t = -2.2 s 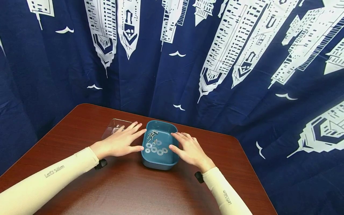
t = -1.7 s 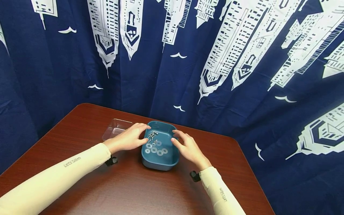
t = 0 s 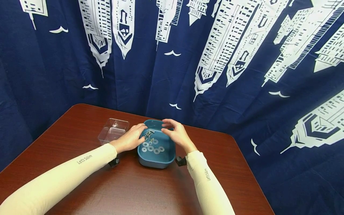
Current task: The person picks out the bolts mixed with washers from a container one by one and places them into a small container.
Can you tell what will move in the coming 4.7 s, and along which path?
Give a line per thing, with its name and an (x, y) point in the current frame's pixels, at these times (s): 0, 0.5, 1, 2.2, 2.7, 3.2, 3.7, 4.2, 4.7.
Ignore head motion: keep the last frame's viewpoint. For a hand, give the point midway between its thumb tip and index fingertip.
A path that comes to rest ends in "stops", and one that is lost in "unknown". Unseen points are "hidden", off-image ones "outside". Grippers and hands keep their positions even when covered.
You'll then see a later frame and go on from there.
right hand: (166, 125) (160, 123) (157, 128) (155, 135) (155, 137) (155, 137) (155, 137) stops

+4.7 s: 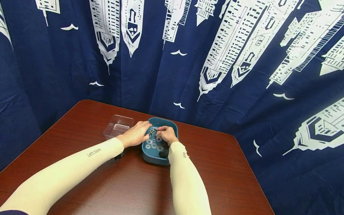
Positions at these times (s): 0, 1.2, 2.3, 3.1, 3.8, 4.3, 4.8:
small silver bolt: (157, 133) (157, 126) (149, 119) (140, 118) (134, 118) (132, 118) (131, 119)
left hand: (154, 130) (154, 129) (140, 123) (125, 120) (120, 121) stops
right hand: (160, 133) (161, 125) (152, 118) (143, 117) (137, 117) (135, 116) (133, 117)

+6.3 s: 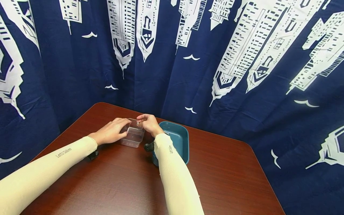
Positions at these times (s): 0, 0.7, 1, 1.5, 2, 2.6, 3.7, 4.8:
small silver bolt: (138, 123) (136, 139) (136, 139) (136, 139) (136, 139) (136, 139) (136, 139) hidden
left hand: (133, 127) (133, 127) (133, 127) (133, 127) (133, 127) (133, 127) (148, 128) (163, 134)
right hand: (140, 123) (141, 123) (142, 123) (146, 121) (154, 121) (160, 123) (171, 126) (173, 131)

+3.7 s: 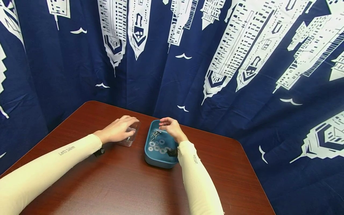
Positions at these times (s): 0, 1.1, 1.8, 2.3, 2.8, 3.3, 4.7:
left hand: (140, 126) (156, 132) stops
right hand: (163, 125) (165, 129) (163, 132) (160, 135) stops

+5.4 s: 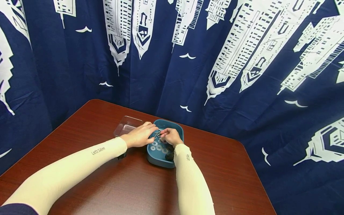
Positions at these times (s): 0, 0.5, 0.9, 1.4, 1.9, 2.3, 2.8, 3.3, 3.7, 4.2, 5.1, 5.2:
small silver bolt: (161, 136) (161, 134) (160, 132) (160, 130) (158, 128) (156, 126) (153, 125) (149, 124) (145, 123) (142, 122) (136, 121) (135, 121)
left hand: (160, 134) (160, 134) (160, 134) (160, 133) (156, 130) (149, 128) (142, 126) (134, 125) (130, 124) (129, 124) stops
right hand: (165, 137) (165, 135) (164, 131) (164, 128) (162, 126) (159, 124) (156, 123) (153, 123) (149, 122) (146, 121) (139, 120) (139, 120)

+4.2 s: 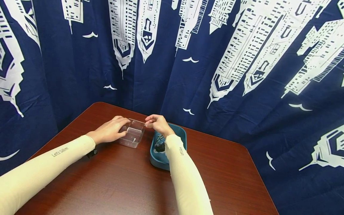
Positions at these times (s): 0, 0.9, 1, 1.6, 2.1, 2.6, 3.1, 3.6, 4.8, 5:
small silver bolt: (146, 125) (139, 123) (138, 123) (133, 139) (133, 139) (133, 139) (133, 139) hidden hidden hidden
left hand: (132, 127) (132, 129) (132, 129) (132, 128) (132, 128) (134, 128) (141, 128) (148, 129) (163, 136) (163, 137)
right hand: (150, 124) (143, 122) (142, 122) (144, 123) (148, 123) (155, 124) (160, 125) (166, 127) (169, 132) (170, 133)

